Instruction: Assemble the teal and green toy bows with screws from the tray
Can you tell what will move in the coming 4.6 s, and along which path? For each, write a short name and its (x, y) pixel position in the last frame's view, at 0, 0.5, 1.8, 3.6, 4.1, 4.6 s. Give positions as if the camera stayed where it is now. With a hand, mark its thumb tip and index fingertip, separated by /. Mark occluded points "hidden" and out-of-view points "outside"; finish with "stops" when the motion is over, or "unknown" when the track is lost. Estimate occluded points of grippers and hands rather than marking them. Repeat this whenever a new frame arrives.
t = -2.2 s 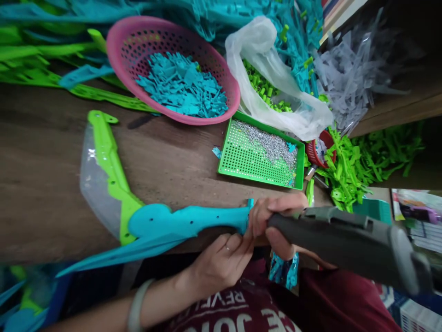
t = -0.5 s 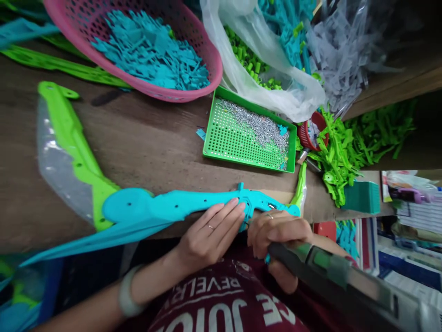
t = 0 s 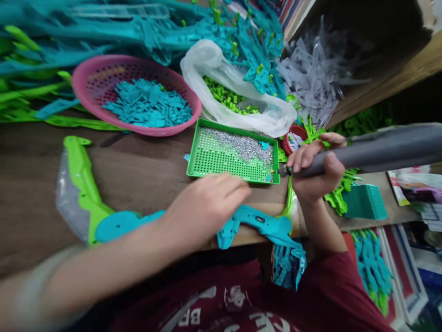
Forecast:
teal and green toy bow: (225, 231) (225, 231) (206, 219) (225, 232) stops
grey electric screwdriver: (373, 153) (354, 138) (286, 123) (333, 209) (312, 221) (320, 148)
left hand: (245, 199)/(252, 194) (259, 141)/(254, 147) (268, 219)/(263, 223) (258, 245)/(264, 229) (260, 247)/(261, 247) (268, 244)/(274, 231)
right hand: (333, 160)/(328, 146) (309, 146)/(310, 134) (261, 142)/(266, 137) (297, 218)/(296, 189) (265, 232)/(267, 207) (282, 151)/(280, 138)

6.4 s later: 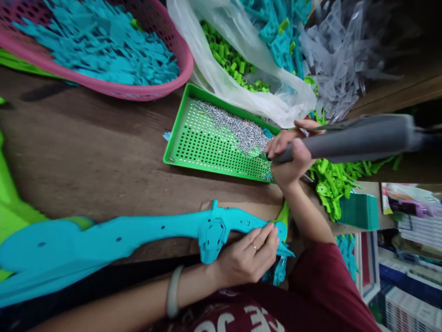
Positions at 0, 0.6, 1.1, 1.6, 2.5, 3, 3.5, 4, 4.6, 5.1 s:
grey electric screwdriver: (345, 141) (386, 173) hidden hidden (406, 172) (400, 273) (388, 273) (390, 263) (384, 258) (388, 172)
left hand: (272, 257)/(278, 241) (271, 260)/(279, 245) (267, 262)/(270, 259) (268, 262)/(271, 255) (275, 268)/(270, 258) (274, 267)/(271, 259) (276, 261)/(280, 254) (273, 261)/(279, 254) (270, 257)/(282, 254) (264, 266)/(273, 263)
right hand: (306, 145)/(308, 131) (328, 168)/(329, 154) unknown

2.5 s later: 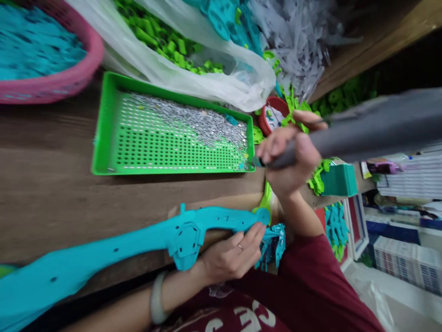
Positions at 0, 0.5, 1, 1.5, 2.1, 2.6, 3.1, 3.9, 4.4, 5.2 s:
teal and green toy bow: (186, 238) (184, 236) (191, 235) (185, 237) (184, 239) (183, 240) (165, 266) (150, 296) (153, 292) (167, 298)
grey electric screwdriver: (359, 134) (359, 237) (347, 241) (346, 232) (344, 226) (352, 139) (222, 76) stops
left hand: (262, 255)/(257, 246) (261, 254)/(258, 247) (261, 248)/(265, 241) (259, 249)/(265, 240) (256, 245)/(268, 240) (250, 257)/(260, 251) (234, 284)/(231, 265) (236, 288)/(225, 279) (243, 300)/(231, 290) (213, 313)/(202, 280)
right hand: (300, 137)/(294, 124) (298, 235)/(302, 215) (276, 253)/(272, 234) (290, 249)/(292, 231) (284, 252)/(284, 237) (307, 178)/(278, 156) (258, 236)/(250, 225) (255, 280)/(249, 243) (266, 286)/(256, 246) (261, 291)/(250, 249)

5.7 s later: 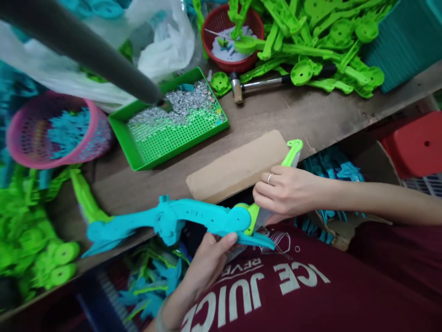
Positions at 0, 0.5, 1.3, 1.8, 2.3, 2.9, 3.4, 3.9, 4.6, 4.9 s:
teal and green toy bow: (168, 221) (160, 212) (168, 194) (158, 192) (162, 192) (153, 199) (154, 187) (137, 194) stops
grey electric screwdriver: (83, 48) (83, 48) (119, 12) hidden hidden hidden hidden hidden outside (134, 6)
left hand: (235, 233)/(239, 219) (238, 205)/(246, 198) (224, 185)/(235, 168) (226, 185)/(229, 164) (235, 185)/(239, 167) (216, 187)/(210, 168) (178, 185)/(176, 176) (179, 183)/(171, 174) (167, 163)/(171, 142) (169, 215)/(167, 189)
right hand: (258, 223)/(262, 198) (216, 109)/(201, 37) (122, 77)/(116, 50) (98, 68)/outside unknown

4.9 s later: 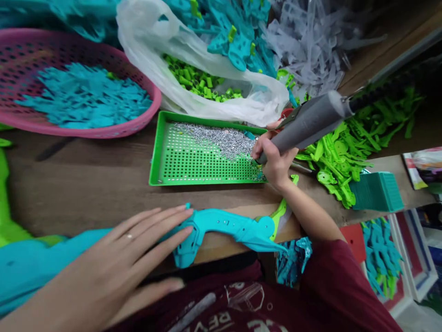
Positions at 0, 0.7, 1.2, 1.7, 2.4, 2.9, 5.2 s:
teal and green toy bow: (188, 232) (217, 235) (182, 244) (187, 246) (175, 260) (140, 301) (206, 262)
grey electric screwdriver: (304, 126) hidden hidden (203, 273) (182, 80) hidden (342, 79)
left hand: (181, 268)/(200, 232) (220, 262)/(237, 247) (214, 269)/(232, 256) (213, 279)/(232, 267) (65, 315)/(89, 307) outside/(92, 321) (97, 316)/(134, 299)
right hand: (264, 139)/(268, 129) (225, 224)/(238, 184) unknown

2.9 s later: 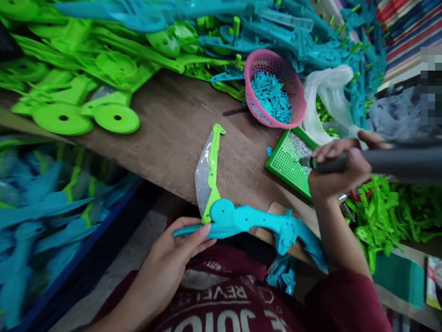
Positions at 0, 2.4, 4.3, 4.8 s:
teal and green toy bow: (285, 230) (292, 234) (222, 217) hidden
grey electric screwdriver: (387, 162) outside (345, 260) (395, 149)
left hand: (213, 224)/(202, 224) (211, 223)/(213, 228) (212, 223)/(216, 228) unknown
right hand: (350, 152)/(358, 139) (402, 183)/(412, 162) (226, 237)/(235, 210) (339, 144)/(348, 131)

